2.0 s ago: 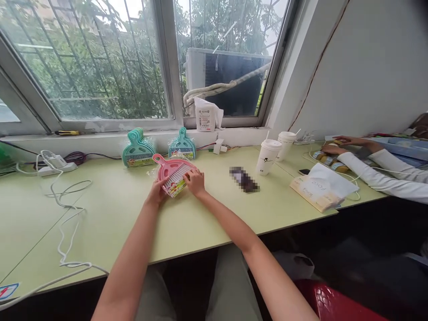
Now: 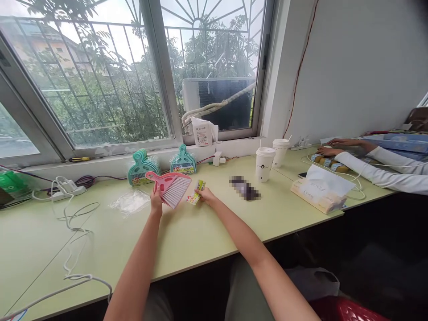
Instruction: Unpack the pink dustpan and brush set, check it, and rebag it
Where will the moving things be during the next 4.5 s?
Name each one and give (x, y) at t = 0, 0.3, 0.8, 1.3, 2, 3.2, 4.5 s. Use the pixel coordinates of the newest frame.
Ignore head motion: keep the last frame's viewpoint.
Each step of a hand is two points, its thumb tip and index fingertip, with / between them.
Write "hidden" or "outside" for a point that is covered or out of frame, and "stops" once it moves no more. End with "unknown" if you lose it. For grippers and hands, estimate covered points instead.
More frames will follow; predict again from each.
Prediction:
pink dustpan: (173, 185) (176, 193) (189, 189) (189, 190) (201, 187) (186, 183) (181, 199)
pink brush with white bristles: (171, 187) (173, 194) (188, 193) (189, 193) (197, 190) (187, 184) (214, 200)
colorful printed label card: (197, 193) (207, 188) (224, 180) stops
left hand: (161, 186)/(160, 182) (165, 189)/(166, 187) (184, 186)/(185, 180) (184, 184)/(186, 179) (187, 190)/(183, 175) (179, 187)/(179, 175) (164, 187)/(170, 192)

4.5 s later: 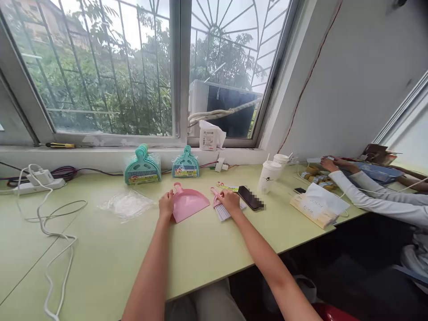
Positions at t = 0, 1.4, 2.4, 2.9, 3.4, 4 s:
pink dustpan: (188, 202) (196, 202) (218, 206) (218, 205) (216, 201) (213, 200)
pink brush with white bristles: (223, 206) (225, 204) (216, 206) (216, 206) (214, 202) (209, 202)
left hand: (171, 189)/(176, 194) (182, 200)/(179, 208) (200, 205)/(205, 203) (196, 205)/(204, 204) (197, 203)/(205, 204) (198, 195)/(188, 183)
right hand: (219, 193)/(222, 194) (222, 196)/(224, 194) (209, 203)/(210, 202) (208, 203)/(208, 202) (208, 202)/(206, 201) (204, 196)/(205, 194)

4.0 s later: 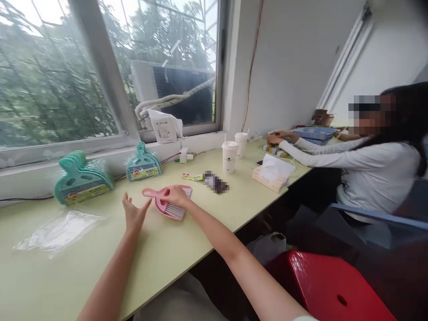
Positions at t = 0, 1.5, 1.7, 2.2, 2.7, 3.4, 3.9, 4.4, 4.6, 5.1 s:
pink dustpan: (173, 201) (142, 200) (135, 199) (134, 195) (134, 195) (155, 200) (159, 203) (160, 199) (155, 200) (153, 192)
pink brush with white bristles: (169, 204) (138, 201) (131, 200) (132, 197) (133, 196) (152, 202) (157, 204) (157, 201) (153, 202) (151, 192)
clear plastic bag: (59, 232) (59, 232) (59, 232) (59, 232) (59, 232) (105, 217) (106, 215) (113, 203) (127, 201) (128, 189)
colorful printed label card: (193, 177) (144, 200) (140, 202) (143, 200) (143, 203) (166, 202) (168, 204) (167, 202) (162, 206) (161, 197)
left hand: (151, 201)/(137, 191) (130, 197)/(130, 196) (136, 204)/(126, 200) (133, 205)/(125, 193) (131, 207)/(126, 192) (130, 214)/(134, 215) (126, 218)/(128, 219) (130, 210)/(135, 203) (139, 207)/(141, 201) (109, 200)/(106, 201)
right hand: (161, 199)/(164, 196) (142, 202)/(145, 190) (137, 209)/(140, 194) (146, 195)/(149, 193) (144, 199)/(148, 195) (163, 202)/(165, 196) (167, 202)/(169, 196) (165, 200)/(168, 194) (160, 202)/(163, 196) (160, 197)/(164, 192)

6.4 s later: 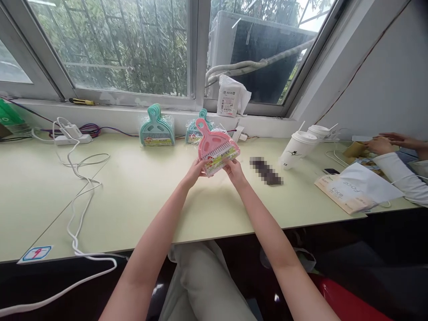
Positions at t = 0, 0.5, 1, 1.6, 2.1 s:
pink dustpan: (217, 149) (215, 151) (199, 152) (204, 160) (212, 152)
pink brush with white bristles: (215, 148) (214, 151) (197, 152) (203, 160) (212, 151)
clear plastic bag: (216, 149) (215, 154) (199, 156) (204, 164) (213, 156)
colorful printed label card: (221, 159) (219, 162) (203, 162) (206, 168) (213, 161)
left hand: (209, 161)/(210, 155) (208, 166)/(209, 156) (189, 162)/(193, 155) (196, 169)/(201, 165) (203, 164)/(201, 160)
right hand: (222, 157)/(224, 155) (221, 158)/(221, 159) (215, 173)/(216, 156) (217, 163)/(218, 164) (219, 162)/(225, 156)

